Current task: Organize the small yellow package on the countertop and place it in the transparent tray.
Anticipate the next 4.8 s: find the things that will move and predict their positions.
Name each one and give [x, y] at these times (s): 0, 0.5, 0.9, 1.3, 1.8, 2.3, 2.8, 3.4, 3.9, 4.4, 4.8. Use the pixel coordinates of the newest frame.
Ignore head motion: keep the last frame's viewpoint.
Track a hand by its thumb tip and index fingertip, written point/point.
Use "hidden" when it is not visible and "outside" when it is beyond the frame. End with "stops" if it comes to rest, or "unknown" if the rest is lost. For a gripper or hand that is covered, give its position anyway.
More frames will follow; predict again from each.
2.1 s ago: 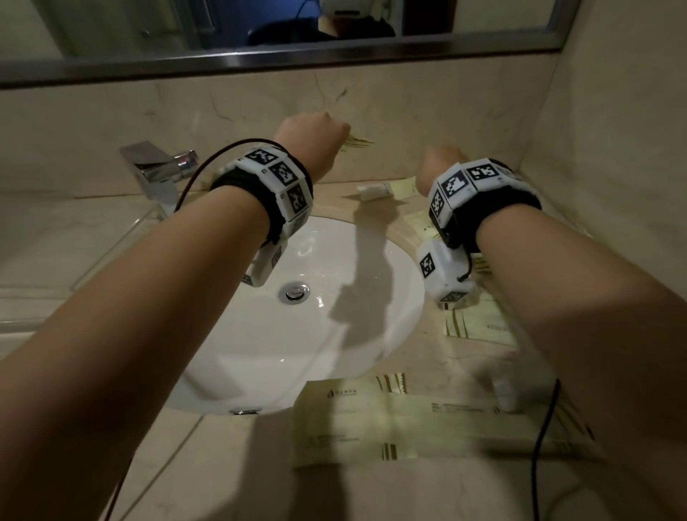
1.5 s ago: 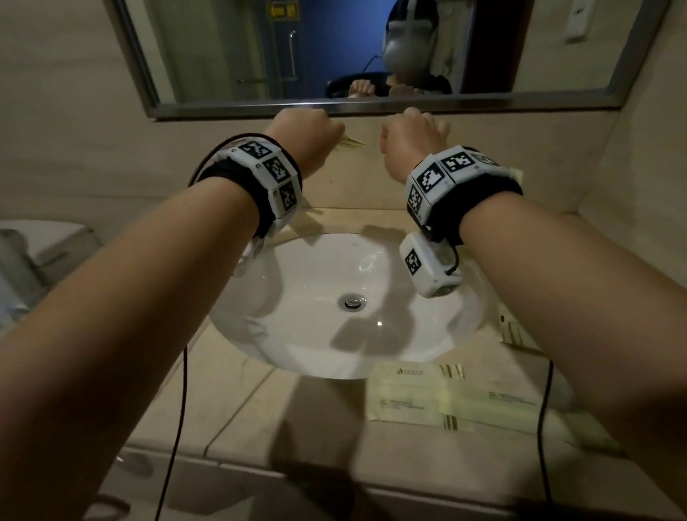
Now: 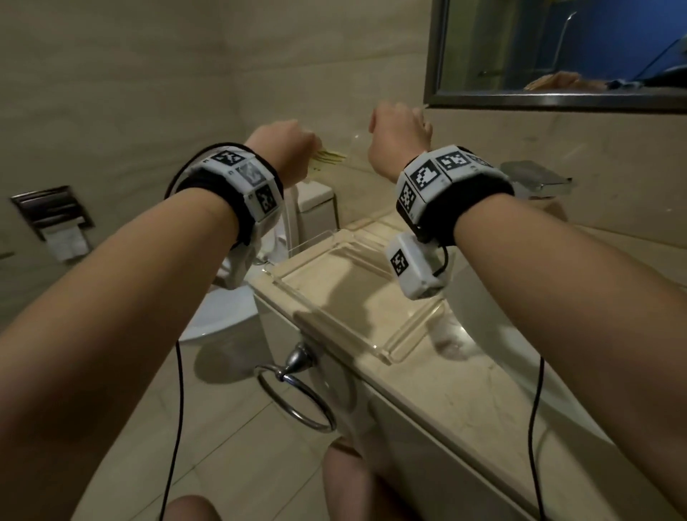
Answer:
small yellow packet: [325, 159] [322, 232] [330, 256] [330, 264] [345, 294] [345, 294] [345, 294] [345, 294] [345, 294] [353, 294] [356, 289]
long yellow packet: hidden [410, 219] [406, 263] [399, 288] [397, 302] [406, 243] [363, 241] [368, 234] [369, 268] [368, 268] [374, 273]
left hand: [296, 153]/[307, 157] [303, 213]/[311, 220] [320, 233]/[321, 231] [335, 241]/[349, 245] [365, 268]/[368, 273] [408, 271]/[394, 274] [363, 239]/[377, 229] [358, 250]/[364, 243] [341, 284]/[325, 264] [357, 294]/[332, 290] [360, 294]/[330, 276]
right hand: [385, 130]/[375, 115] [408, 162]/[391, 165] [406, 210]/[407, 192] [414, 233]/[395, 224] [412, 257]/[408, 253] [412, 226]/[405, 212] [390, 237]/[387, 239] [389, 265]/[394, 264] [411, 266]/[407, 267] [410, 268]/[400, 267] [420, 275]/[412, 273]

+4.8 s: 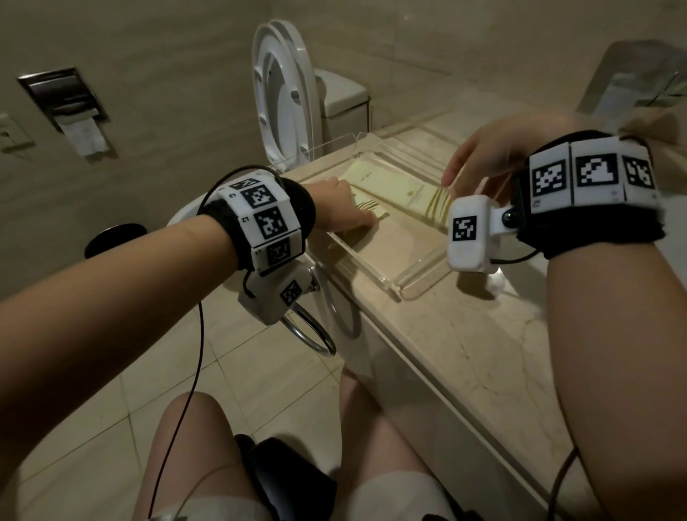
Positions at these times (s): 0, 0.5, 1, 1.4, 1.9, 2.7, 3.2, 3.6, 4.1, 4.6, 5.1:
small yellow packet: [368, 206] [377, 209] [386, 212] [393, 214] [427, 232] [415, 238] [424, 260] stops
long yellow packet: [397, 191] [412, 207] [419, 201] [414, 198] [414, 198] [414, 198] [414, 198] [414, 198] hidden hidden hidden
left hand: [377, 215]/[344, 191] [428, 238]/[421, 195] [435, 232]/[413, 172] [402, 233]/[362, 189] [417, 241]/[391, 194] [403, 221]/[380, 180] [418, 155]/[414, 148] [521, 110]/[523, 118] outside outside outside
right hand: [456, 198]/[446, 194] [475, 172]/[464, 175] [479, 167]/[463, 177] [466, 172]/[458, 179] [465, 172]/[455, 177] [462, 172]/[458, 176] [482, 153]/[481, 160] [569, 144]/[561, 157] outside outside outside

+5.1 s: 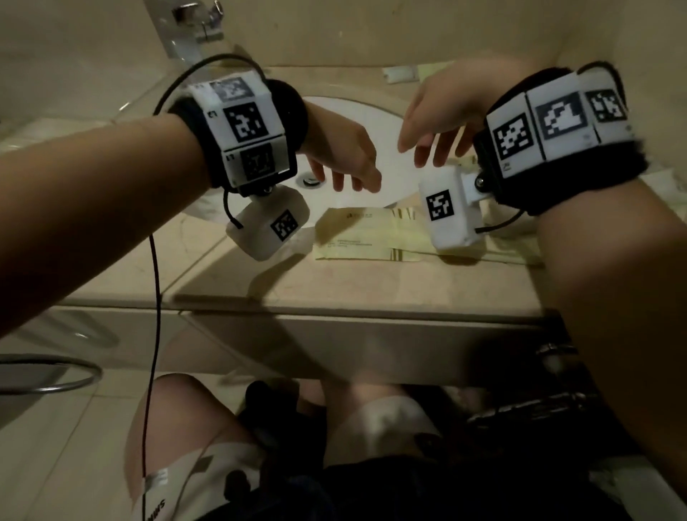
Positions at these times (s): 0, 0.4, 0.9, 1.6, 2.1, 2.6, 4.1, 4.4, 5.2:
small yellow packet: [363, 233] [365, 231] [362, 226] [306, 158] [193, 133] [51, 141] [23, 211] [28, 210] [18, 205]
long yellow packet: [494, 247] [494, 247] [440, 237] [373, 147] [253, 105] [124, 119] [51, 107] [58, 120] [55, 110]
left hand: [383, 183]/[372, 189] [371, 230]/[353, 217] [360, 219]/[352, 217] [304, 131]/[299, 138] [174, 115]/[178, 124] [19, 128]/[31, 143] outside outside outside
right hand: [395, 150]/[401, 150] [402, 239]/[420, 227] [414, 249]/[430, 238] [352, 123]/[352, 111] [223, 58]/[213, 46] [79, 59]/[66, 52] [31, 90]/[12, 73] [38, 100]/[27, 88] [29, 86]/[29, 71]

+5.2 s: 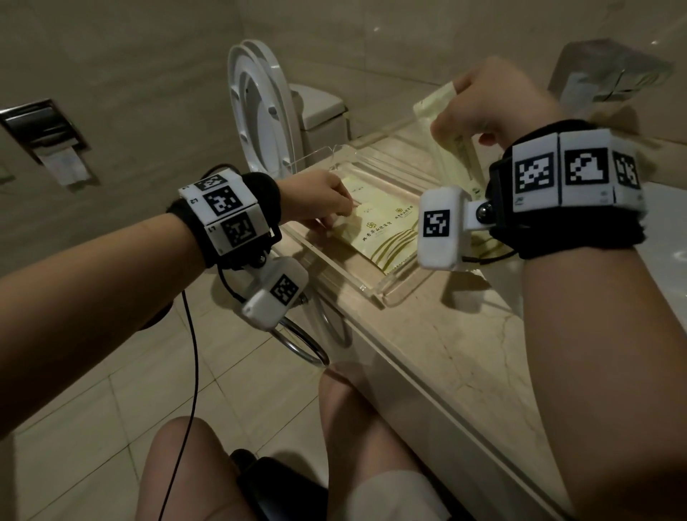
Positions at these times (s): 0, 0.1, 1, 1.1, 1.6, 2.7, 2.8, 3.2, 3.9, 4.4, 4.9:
long yellow packet: [457, 161] [456, 151] [391, 129] [387, 123] [370, 102] [394, 120] [395, 110] [392, 116] [390, 158] [386, 201] [386, 201]
left hand: [352, 209]/[355, 208] [349, 198]/[353, 197] [334, 140]/[338, 156] [332, 150]/[341, 159] [303, 120]/[291, 100] [330, 142]/[342, 136] [331, 138]/[339, 131] [387, 153]/[395, 149] [350, 138]/[350, 139] [358, 175]/[345, 184] [360, 169]/[346, 165]
right hand: [450, 134]/[449, 117] [448, 115]/[445, 100] [441, 103]/[450, 73] [428, 98]/[438, 72] [432, 89]/[429, 81] [456, 95]/[454, 99] [437, 99]/[435, 105] [403, 130]/[403, 153] [427, 188]/[440, 188] [432, 188]/[437, 192] [428, 166]/[426, 171]

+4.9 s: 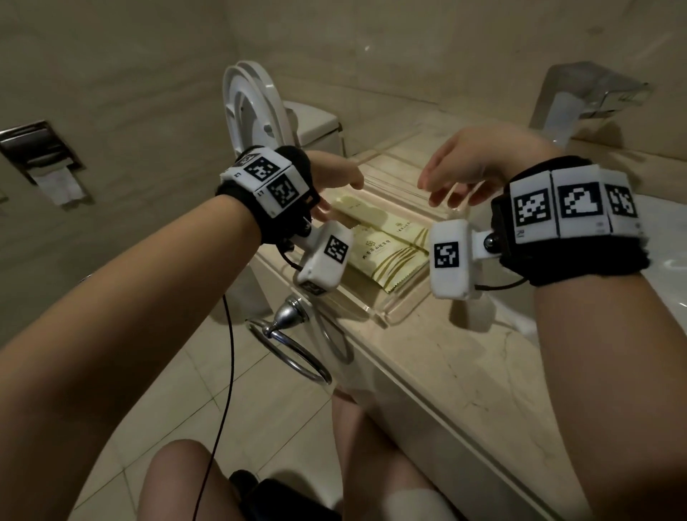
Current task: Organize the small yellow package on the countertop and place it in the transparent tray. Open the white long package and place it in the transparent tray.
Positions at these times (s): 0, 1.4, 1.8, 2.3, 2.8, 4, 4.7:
left hand: [357, 188]/[343, 183] [455, 157]/[457, 160] [571, 166]/[581, 166] outside outside outside outside
right hand: [424, 186]/[422, 189] [501, 201]/[496, 208] [632, 209]/[611, 211] outside outside outside outside

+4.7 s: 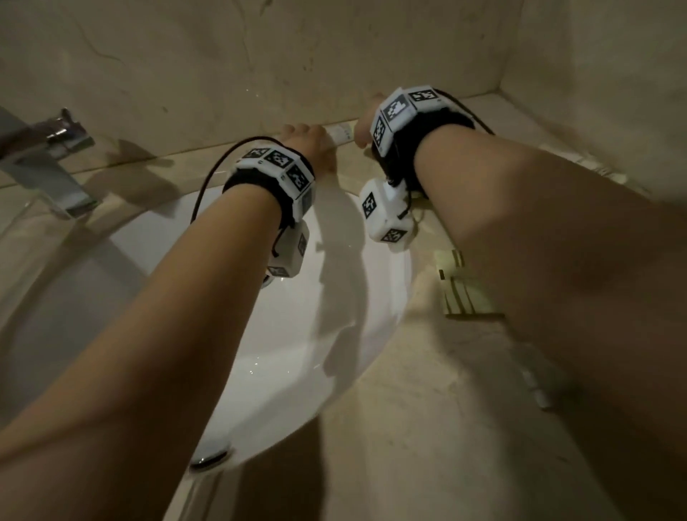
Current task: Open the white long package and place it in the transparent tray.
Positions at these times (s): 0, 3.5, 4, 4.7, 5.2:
long white package: [339, 134] outside outside hidden hidden
left hand: [326, 155]/[316, 134] outside outside unknown

